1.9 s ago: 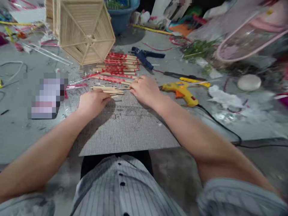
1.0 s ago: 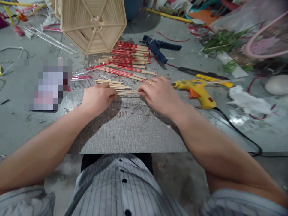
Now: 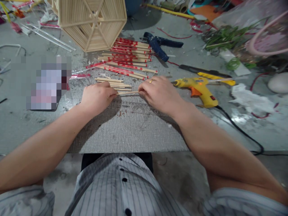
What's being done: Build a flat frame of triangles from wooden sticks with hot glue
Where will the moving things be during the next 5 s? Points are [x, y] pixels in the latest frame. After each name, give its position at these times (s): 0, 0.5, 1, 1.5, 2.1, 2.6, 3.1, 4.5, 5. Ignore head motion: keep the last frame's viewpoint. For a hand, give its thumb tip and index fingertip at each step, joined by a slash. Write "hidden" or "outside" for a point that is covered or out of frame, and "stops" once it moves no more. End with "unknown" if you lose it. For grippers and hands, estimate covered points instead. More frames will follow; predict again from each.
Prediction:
clear plastic ruler: [131, 109] [131, 109] [131, 109] [131, 109] [131, 109] [131, 109] [131, 109] [202, 42] [181, 39]
left hand: [113, 94]/[112, 96] [114, 95]/[113, 96] [115, 95]/[113, 95] [113, 96]/[113, 97] [113, 95]/[113, 98] [114, 95]/[113, 97] [113, 95]/[112, 96] [96, 75]/[100, 79] [100, 80]/[102, 84]
right hand: [139, 90]/[139, 94] [140, 91]/[139, 95] [140, 93]/[138, 95] [139, 93]/[139, 96] [140, 93]/[138, 97] [140, 93]/[137, 96] [140, 94]/[137, 96] [208, 18]/[223, 21] [181, 36]/[188, 41]

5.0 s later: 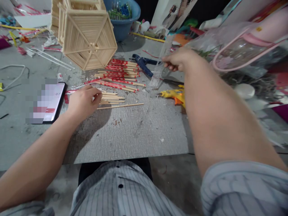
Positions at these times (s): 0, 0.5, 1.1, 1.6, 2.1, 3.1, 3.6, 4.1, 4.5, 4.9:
clear plastic ruler: [162, 62] [151, 64] [138, 67] stops
bunch of plain wooden sticks: [111, 98] [111, 98] [111, 98] [111, 98] [112, 98] [106, 90] stops
left hand: [98, 94]/[100, 97] [97, 97]/[99, 99] [106, 109]/[106, 109] [103, 103]/[101, 102] [101, 102]/[102, 103] [110, 111]/[107, 108] [107, 108]/[106, 109] [106, 106]/[106, 108] stops

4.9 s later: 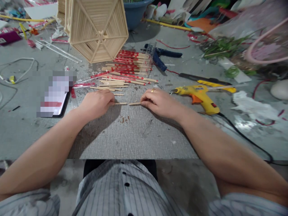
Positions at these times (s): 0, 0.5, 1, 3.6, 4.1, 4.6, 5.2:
yellow hot glue gun: [199, 95] [199, 95] [199, 95] hidden [200, 90] [184, 92] [190, 68]
short wooden stick: [115, 104] [115, 104] [116, 105] [115, 98] [114, 100] [113, 96] [114, 95]

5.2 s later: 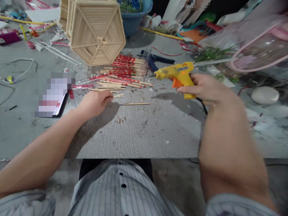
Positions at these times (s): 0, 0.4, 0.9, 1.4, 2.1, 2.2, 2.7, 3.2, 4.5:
yellow hot glue gun: [180, 74] [160, 80] [163, 82] [161, 85] stops
right hand: [173, 91]/[177, 86] [155, 103]/[155, 95] [151, 101]/[152, 96] [150, 103]/[155, 100] stops

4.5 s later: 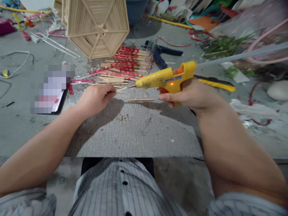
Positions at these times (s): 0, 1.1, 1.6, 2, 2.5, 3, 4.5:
yellow hot glue gun: [171, 78] [241, 56] [206, 74] [196, 83] [194, 88] stops
short wooden stick: [117, 91] [116, 93] [114, 92] [114, 96] [116, 101] stops
left hand: [111, 94]/[114, 96] [112, 94]/[116, 98] [113, 93]/[115, 97] [111, 96]/[114, 100] [112, 100]/[113, 103] stops
right hand: [155, 100]/[161, 93] [216, 76]/[222, 71] [196, 78]/[198, 83] [184, 88]/[196, 92] [143, 100]/[142, 100] stops

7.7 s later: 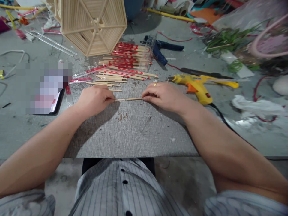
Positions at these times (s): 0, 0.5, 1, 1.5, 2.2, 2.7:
short wooden stick: hidden hidden hidden [119, 83] [148, 106] [148, 119]
short wooden stick: hidden hidden [110, 90] [108, 88] [103, 82] [111, 74]
left hand: [111, 99]/[112, 102] [103, 90]/[105, 91] [97, 87]/[98, 88] [97, 89]/[97, 90] [95, 85]/[99, 89] [101, 85]/[103, 81]
right hand: [143, 98]/[142, 100] [149, 92]/[149, 96] [141, 80]/[137, 80] [124, 83]/[123, 83] [159, 106]/[156, 107] [188, 87]/[194, 90]

